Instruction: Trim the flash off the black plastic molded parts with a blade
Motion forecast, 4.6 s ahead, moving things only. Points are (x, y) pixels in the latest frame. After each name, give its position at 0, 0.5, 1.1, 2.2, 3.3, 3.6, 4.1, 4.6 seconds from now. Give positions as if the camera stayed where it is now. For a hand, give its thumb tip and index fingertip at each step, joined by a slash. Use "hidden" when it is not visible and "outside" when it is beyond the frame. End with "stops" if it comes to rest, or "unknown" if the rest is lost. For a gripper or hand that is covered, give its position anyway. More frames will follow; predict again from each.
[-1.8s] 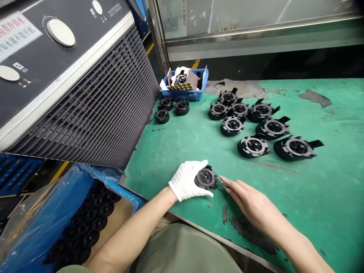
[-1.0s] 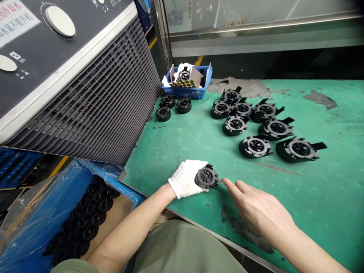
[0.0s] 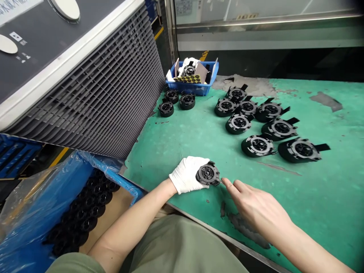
round black plastic molded part: (208, 174) (208, 174) (210, 182) (215, 182) (220, 186) (220, 185) (219, 179) (217, 189)
slim metal trimming blade: (221, 181) (246, 173) (223, 194) (247, 190) (236, 192) (234, 192) (247, 186) (230, 203)
left hand: (211, 190)/(211, 163) (214, 190)/(202, 160) (219, 201)/(211, 173) (213, 203)/(221, 163) (222, 205)/(232, 168) (223, 204)/(232, 168) (225, 202)/(225, 166) (230, 202)/(216, 184)
right hand: (246, 199)/(223, 179) (245, 181)/(237, 170) (229, 207)/(223, 190) (252, 198)/(240, 187) unknown

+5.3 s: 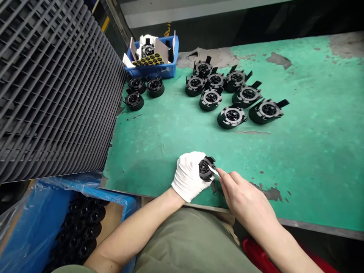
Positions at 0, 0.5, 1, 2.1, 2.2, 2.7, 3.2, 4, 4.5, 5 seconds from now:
round black plastic molded part: (206, 169) (207, 170) (208, 166) (206, 167) (206, 167) (206, 168) (206, 164) (194, 161) (191, 165) (194, 166)
slim metal trimming blade: (215, 172) (215, 172) (236, 180) (221, 167) (220, 167) (219, 166) (241, 159) (217, 177) (214, 171) (205, 169)
left hand: (214, 173)/(207, 164) (214, 174)/(207, 159) (208, 177)/(207, 147) (213, 185)/(214, 148) (213, 185)/(214, 148) (212, 185)/(215, 149) (215, 184)/(209, 146) (206, 178)/(194, 152) (197, 189)/(189, 149) (201, 185)/(195, 152)
right hand: (222, 181)/(215, 170) (222, 179)/(217, 172) (236, 184)/(228, 171) (239, 165)/(221, 164) (240, 165)/(219, 164) (235, 164)/(213, 165) (238, 163)/(227, 157) (219, 177)/(207, 162) (219, 176)/(211, 168) (218, 179)/(207, 168)

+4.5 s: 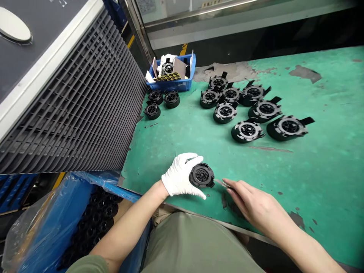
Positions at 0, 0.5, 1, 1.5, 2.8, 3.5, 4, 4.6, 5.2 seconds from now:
round black plastic molded part: (202, 176) (204, 177) (204, 177) (205, 178) (212, 172) stops
slim metal trimming blade: (226, 185) (217, 182) (217, 182) (219, 183) (232, 182) (224, 177) (223, 173) (231, 177) (230, 174)
left hand: (206, 201)/(201, 159) (211, 197)/(207, 163) (211, 196)/(208, 164) (210, 195)/(208, 163) (224, 187)/(209, 162) (225, 187)/(211, 167) (223, 187)/(211, 167) (216, 187)/(213, 161) (213, 188)/(216, 154)
right hand: (230, 191)/(222, 181) (230, 194)/(219, 181) (242, 196)/(219, 180) (244, 201)/(221, 182) (235, 187)/(229, 176) (241, 186)/(227, 178) (243, 181)/(227, 175) (238, 184)/(228, 170) (239, 176)/(229, 172)

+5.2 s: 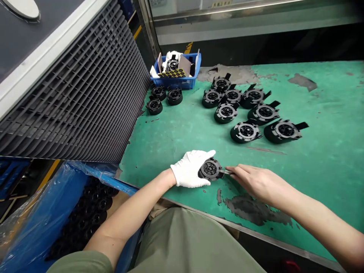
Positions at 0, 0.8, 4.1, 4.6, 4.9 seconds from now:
round black plastic molded part: (211, 170) (211, 170) (200, 162) (201, 164) (201, 165)
slim metal trimming blade: (226, 172) (223, 172) (234, 165) (222, 173) (217, 164)
left hand: (209, 185)/(214, 152) (214, 186)/(215, 156) (216, 179)/(204, 161) (208, 183)/(202, 152) (206, 180)/(203, 152)
right hand: (234, 174)/(226, 170) (243, 171)/(221, 169) (228, 173)/(222, 164) (224, 177)/(218, 172) (227, 166)/(218, 160)

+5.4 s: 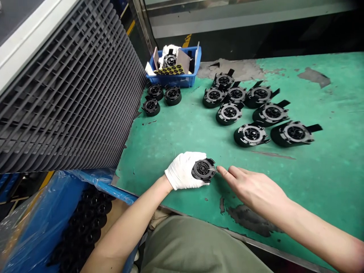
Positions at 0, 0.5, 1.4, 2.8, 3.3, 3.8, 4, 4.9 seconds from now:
round black plastic molded part: (203, 170) (203, 170) (203, 169) (205, 168) (206, 168) (206, 167) (206, 167) (209, 164)
slim metal trimming blade: (215, 171) (219, 168) (217, 168) (221, 177) (217, 174) (216, 171) (215, 169) (225, 170)
left hand: (210, 185)/(206, 157) (210, 184)/(205, 156) (209, 184)/(206, 156) (216, 184)/(205, 156) (215, 182)/(207, 159) (215, 181)/(207, 160) (214, 180)/(208, 160) (210, 180)/(211, 151)
right hand: (243, 183)/(217, 167) (241, 176)/(220, 165) (250, 180)/(220, 165) (231, 184)/(224, 173) (236, 184)/(221, 176) (235, 181)/(221, 174) (232, 179)/(219, 172) (231, 175)/(226, 170)

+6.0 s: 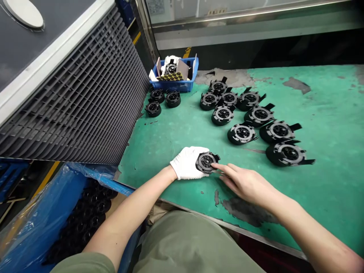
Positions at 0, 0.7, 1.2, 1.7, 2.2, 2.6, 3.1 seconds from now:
slim metal trimming blade: (223, 174) (228, 172) (229, 175) (229, 175) (211, 175) (216, 171) (244, 164)
left hand: (209, 175)/(210, 154) (210, 176)/(209, 153) (208, 177)/(209, 151) (211, 176)/(210, 157) (214, 174)/(209, 162) stops
right hand: (226, 177)/(214, 166) (226, 175)/(218, 163) (224, 177)/(216, 165) (228, 179)/(221, 165) (217, 179)/(204, 172) (218, 175)/(209, 160) (231, 162)/(224, 157)

